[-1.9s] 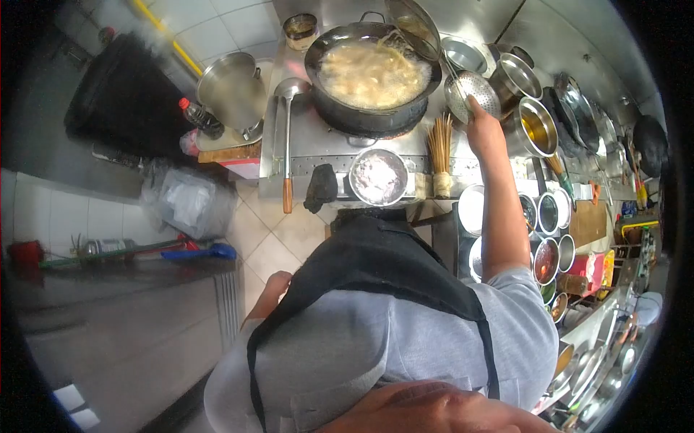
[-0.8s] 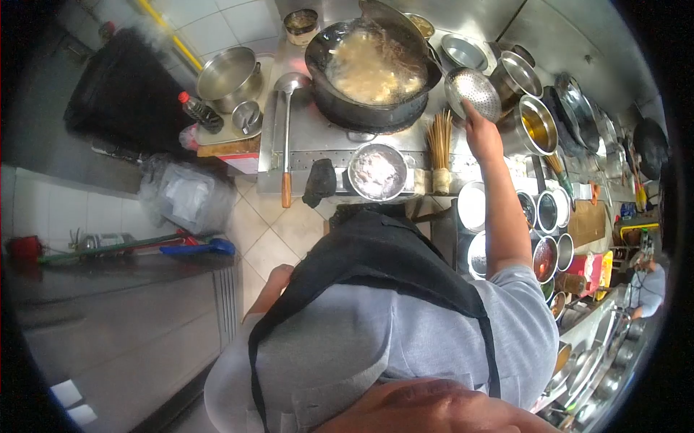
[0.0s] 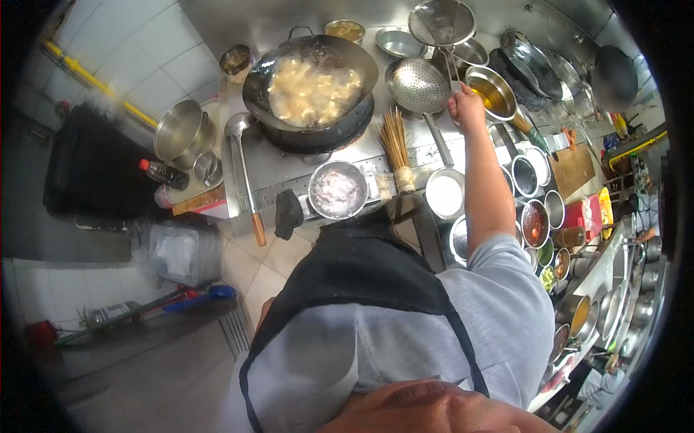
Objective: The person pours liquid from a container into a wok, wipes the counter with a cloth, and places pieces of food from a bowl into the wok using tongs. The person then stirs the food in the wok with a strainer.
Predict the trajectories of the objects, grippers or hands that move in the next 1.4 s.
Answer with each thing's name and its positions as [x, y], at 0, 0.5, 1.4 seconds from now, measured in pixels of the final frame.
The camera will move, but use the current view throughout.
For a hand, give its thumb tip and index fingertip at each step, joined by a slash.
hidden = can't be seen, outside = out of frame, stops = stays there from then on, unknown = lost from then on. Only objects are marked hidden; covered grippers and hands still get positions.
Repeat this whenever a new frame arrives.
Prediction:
wire mesh strainer: [441, 23] [405, 38] [395, 33]
right hand: [455, 89]/[458, 79] [417, 58]/[414, 59] [418, 75]/[421, 68]

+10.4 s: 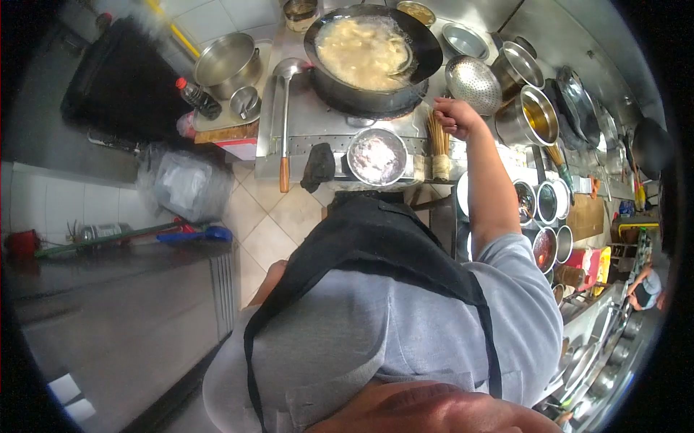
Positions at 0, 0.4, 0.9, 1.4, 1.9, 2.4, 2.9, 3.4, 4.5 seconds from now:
wire mesh strainer: [385, 54] [383, 34] [372, 24] [366, 23] [389, 16] [386, 26] [432, 29] [431, 30] [532, 63]
right hand: [436, 101]/[432, 96] [445, 110]/[442, 98] [451, 101]/[448, 86] [448, 96]/[441, 78] [464, 84]/[459, 64] [481, 96]/[469, 77] [498, 112]/[494, 93] [488, 122]/[487, 102] [527, 104]/[526, 106]

